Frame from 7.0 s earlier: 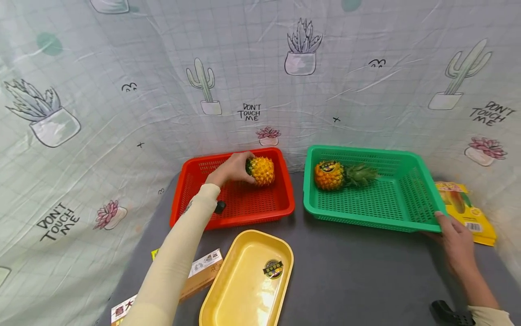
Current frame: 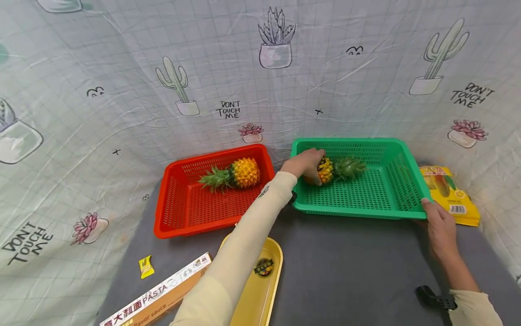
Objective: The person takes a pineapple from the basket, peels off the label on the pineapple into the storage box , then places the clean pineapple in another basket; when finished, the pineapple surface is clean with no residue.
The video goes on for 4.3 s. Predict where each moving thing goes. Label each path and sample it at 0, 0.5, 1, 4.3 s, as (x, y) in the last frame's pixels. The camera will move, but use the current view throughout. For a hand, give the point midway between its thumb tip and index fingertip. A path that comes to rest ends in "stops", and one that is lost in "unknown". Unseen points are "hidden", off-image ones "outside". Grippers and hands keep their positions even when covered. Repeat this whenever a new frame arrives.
small pineapple with green crown: (331, 169) (332, 171) (331, 171) (353, 237)
round black and yellow label: (322, 162) (323, 162) (323, 162) (336, 223)
left hand: (324, 170) (324, 171) (325, 171) (338, 233)

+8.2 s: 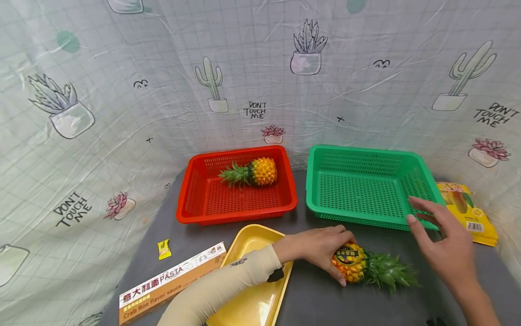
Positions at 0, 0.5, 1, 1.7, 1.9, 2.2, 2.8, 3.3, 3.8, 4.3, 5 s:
left hand: (350, 265) (350, 265) (350, 265) (350, 265) (351, 266) (351, 267) (354, 264) (353, 254) (347, 253) (345, 249) (344, 249)
right hand: (409, 211) (371, 239) (367, 257) (364, 262) stops

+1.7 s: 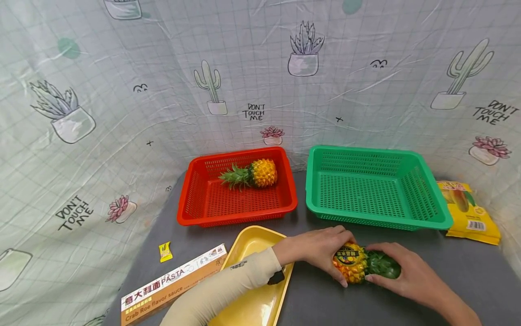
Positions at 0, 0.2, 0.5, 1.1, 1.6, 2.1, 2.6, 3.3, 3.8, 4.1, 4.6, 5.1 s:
round black and yellow label: (348, 254) (348, 255) (348, 256) (348, 256) (349, 258) (349, 259) (347, 257) (347, 254) (331, 245) (318, 244) (299, 248) (281, 255)
left hand: (350, 266) (351, 267) (352, 267) (355, 264) (353, 254) (347, 254) (345, 250) (344, 249) (329, 243) (317, 241) (298, 244) (280, 251)

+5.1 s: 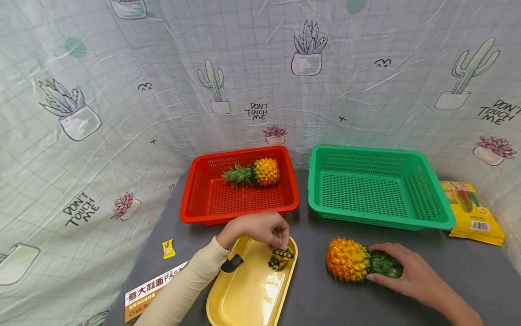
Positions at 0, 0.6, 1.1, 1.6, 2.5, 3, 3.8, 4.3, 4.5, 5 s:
round black and yellow label: (282, 254) (276, 266) (271, 283) stops
left hand: (282, 250) (274, 262) (269, 276) (268, 275) (266, 273) (267, 273) (282, 257) (303, 251) (316, 248) (344, 248)

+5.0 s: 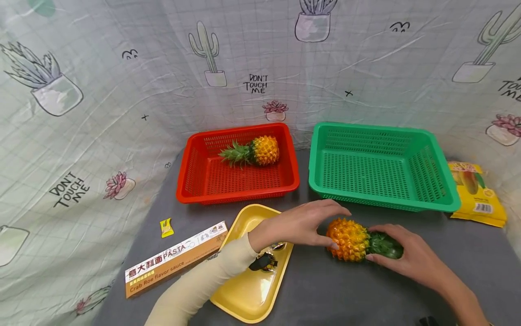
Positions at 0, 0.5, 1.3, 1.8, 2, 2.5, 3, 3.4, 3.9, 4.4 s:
left hand: (344, 233) (362, 231) (367, 235) (367, 242) (364, 244) stops
right hand: (366, 243) (366, 243) (367, 243) (367, 242) (367, 241) (367, 241) (368, 240) (376, 233) (410, 206) (457, 177)

